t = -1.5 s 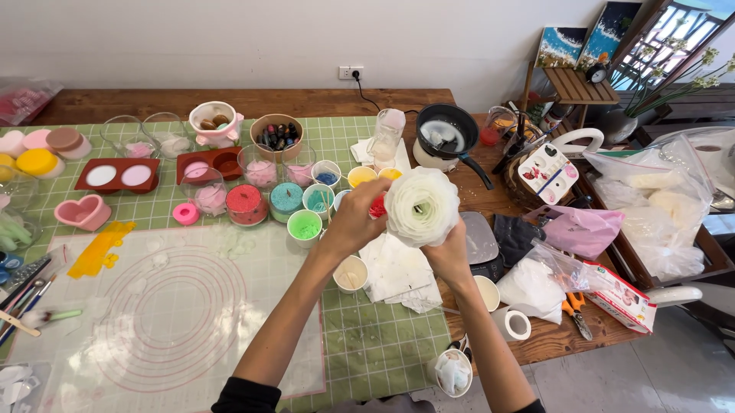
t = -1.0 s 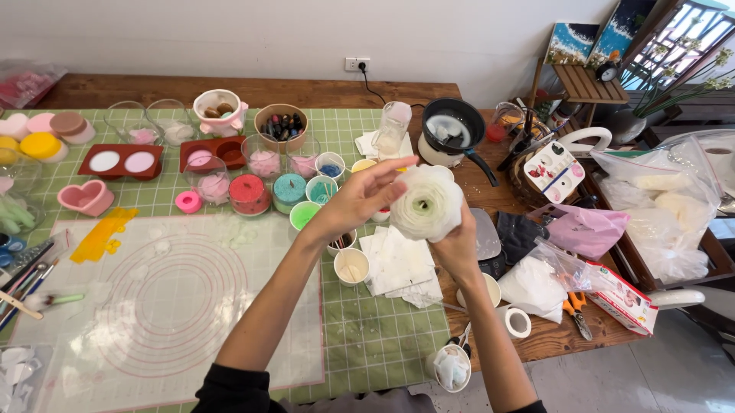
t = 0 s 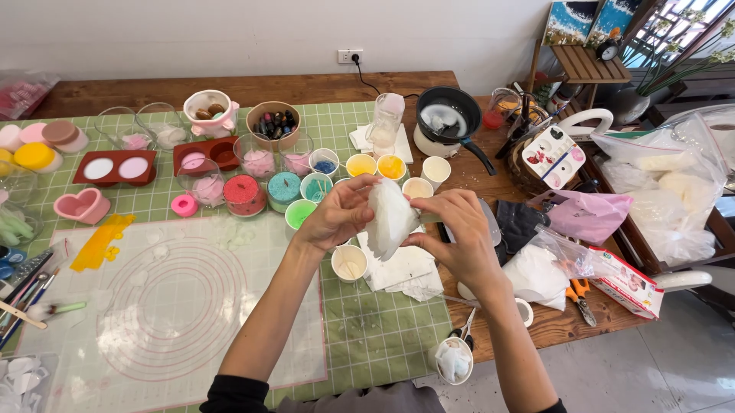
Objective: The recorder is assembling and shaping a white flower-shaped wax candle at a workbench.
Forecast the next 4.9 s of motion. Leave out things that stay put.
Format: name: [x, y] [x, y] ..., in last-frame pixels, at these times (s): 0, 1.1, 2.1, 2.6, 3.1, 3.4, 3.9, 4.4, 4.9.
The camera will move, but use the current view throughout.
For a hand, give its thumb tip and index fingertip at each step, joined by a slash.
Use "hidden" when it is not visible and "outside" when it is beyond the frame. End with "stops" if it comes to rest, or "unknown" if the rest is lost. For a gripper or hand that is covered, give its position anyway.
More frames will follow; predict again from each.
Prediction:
white wax flower candle with green stem: [389, 218] [393, 227] [399, 220] [403, 218] [401, 229] [399, 239] [405, 243] [407, 224] [412, 201]
left hand: [368, 211]/[382, 181] [375, 224]/[396, 192] [383, 213]/[402, 183] [386, 211]/[404, 180] [384, 223]/[405, 196] [374, 231]/[394, 215] [380, 239]/[405, 220] [393, 221]/[421, 196] [402, 194]/[424, 170]
right hand: [403, 244]/[413, 200] [411, 248]/[418, 211] [422, 237]/[427, 205] [422, 237]/[433, 207] [421, 242]/[426, 211] [422, 244]/[432, 213] [428, 244]/[431, 221] [424, 233]/[438, 213] [429, 220]/[442, 195]

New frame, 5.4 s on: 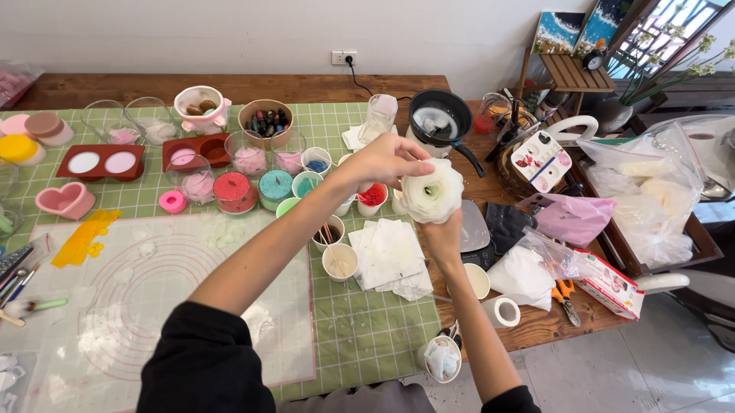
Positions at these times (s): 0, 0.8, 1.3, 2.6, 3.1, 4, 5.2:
white wax flower candle with green stem: [431, 190] [421, 205] [425, 184] [421, 188] [422, 173] [412, 183] [393, 170]
left hand: [427, 168]/[428, 162] [415, 169]/[421, 171] [386, 160]/[397, 160] [388, 157]/[397, 162] [411, 215]/[400, 153] [383, 214]/[389, 155] [386, 204]/[392, 135]
right hand: [412, 206]/[426, 181] [410, 222]/[416, 197] [408, 201]/[420, 175] [405, 202]/[413, 181] [398, 185]/[416, 165] [391, 196]/[419, 165] [389, 198]/[395, 174]

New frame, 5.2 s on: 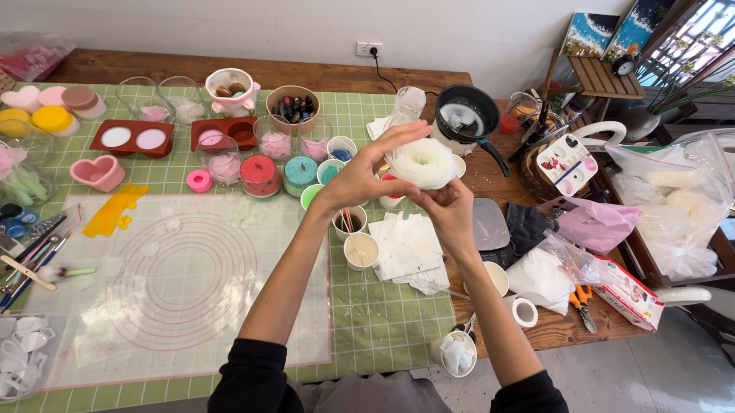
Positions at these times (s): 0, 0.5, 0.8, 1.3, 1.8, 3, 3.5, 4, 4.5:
white wax flower candle with green stem: [423, 164] [423, 164] [422, 164] [471, 185] [495, 216] [457, 244] [429, 215] [392, 187] [359, 179]
left hand: [417, 196]/[426, 128] [414, 198]/[429, 130] [407, 199]/[427, 121] [409, 181]/[417, 152] [437, 203]/[439, 196] [402, 262]/[393, 267] [417, 254]/[408, 219] [384, 212]/[383, 187] [356, 188]/[354, 161]
right hand: [415, 191]/[422, 169] [421, 198]/[426, 169] [425, 200]/[430, 165] [465, 218]/[451, 159] [505, 258]/[464, 199] [461, 268]/[438, 222] [411, 244]/[425, 207] [419, 237]/[424, 190] [427, 244]/[417, 243]

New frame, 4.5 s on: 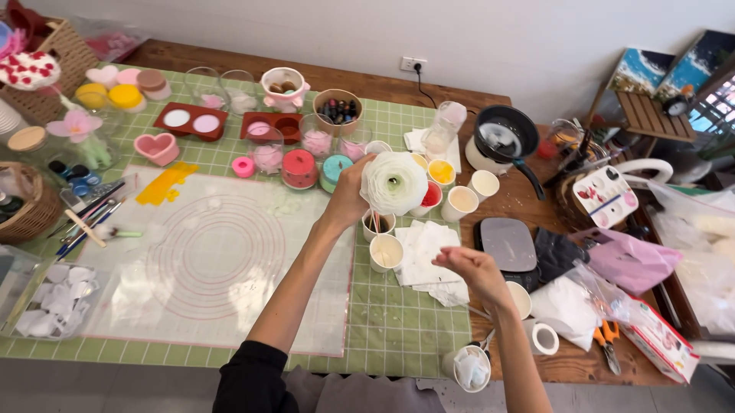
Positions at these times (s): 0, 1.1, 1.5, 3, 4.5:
white wax flower candle with green stem: [394, 182] [419, 210] [416, 194] [404, 165] [419, 179]
left hand: [390, 190]/[392, 164] [396, 209]/[415, 193] [402, 207]/[409, 180] [397, 188]/[405, 171] [417, 198]/[416, 187]
right hand: [452, 255]/[441, 253] [450, 208]/[433, 189] [443, 202]/[431, 180] [409, 202]/[404, 197] [424, 210]/[427, 202]

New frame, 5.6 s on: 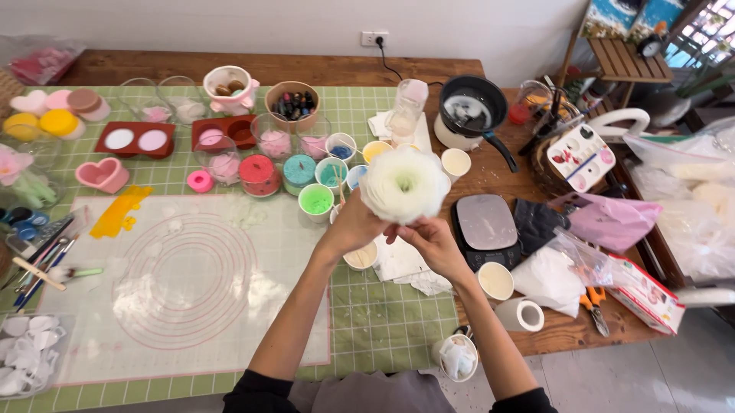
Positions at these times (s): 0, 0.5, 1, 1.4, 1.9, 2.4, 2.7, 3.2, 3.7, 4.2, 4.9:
white wax flower candle with green stem: [404, 184] [388, 202] [374, 216] [368, 224] [376, 233] [367, 222] [376, 220] [346, 182] [344, 188] [345, 189] [319, 181]
left hand: [399, 214]/[403, 199] [376, 214]/[373, 199] [369, 222]/[361, 199] [362, 232]/[362, 214] [362, 237]/[365, 224] [362, 228]/[361, 210] [371, 232]/[367, 216] [347, 195]/[338, 184] [352, 201]/[344, 187] [353, 203]/[343, 186] [322, 186]/[314, 162]
right hand: [399, 233]/[392, 229] [378, 237]/[391, 193] [356, 238]/[368, 206] [344, 257]/[357, 221] [359, 256]/[368, 219] [336, 253]/[359, 206] [351, 243]/[367, 213] [358, 243]/[380, 194] [343, 230]/[350, 197] [340, 230]/[351, 197] [381, 246]/[384, 221]

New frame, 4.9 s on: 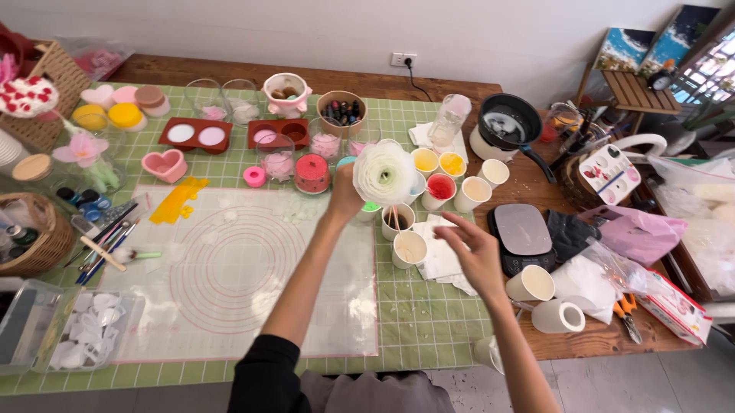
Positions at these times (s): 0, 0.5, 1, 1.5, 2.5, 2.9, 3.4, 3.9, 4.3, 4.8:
white wax flower candle with green stem: [384, 173] [350, 167] [397, 191] [410, 210] [368, 189] [380, 170] [442, 156] [455, 149] [446, 149] [442, 150]
left hand: [386, 178]/[381, 155] [349, 173]/[342, 165] [401, 205]/[394, 191] [408, 220]/[403, 203] [366, 198]/[364, 190] [393, 202]/[395, 193] [431, 197]/[426, 190] [444, 185]/[443, 189] [437, 187]/[442, 187] [435, 186]/[441, 184]
right hand: [443, 234]/[443, 212] [462, 249]/[458, 237] [396, 223]/[397, 211] [402, 227]/[406, 205] [412, 243]/[412, 226] [401, 236]/[401, 218] [411, 211]/[410, 202] [425, 210]/[425, 201] stops

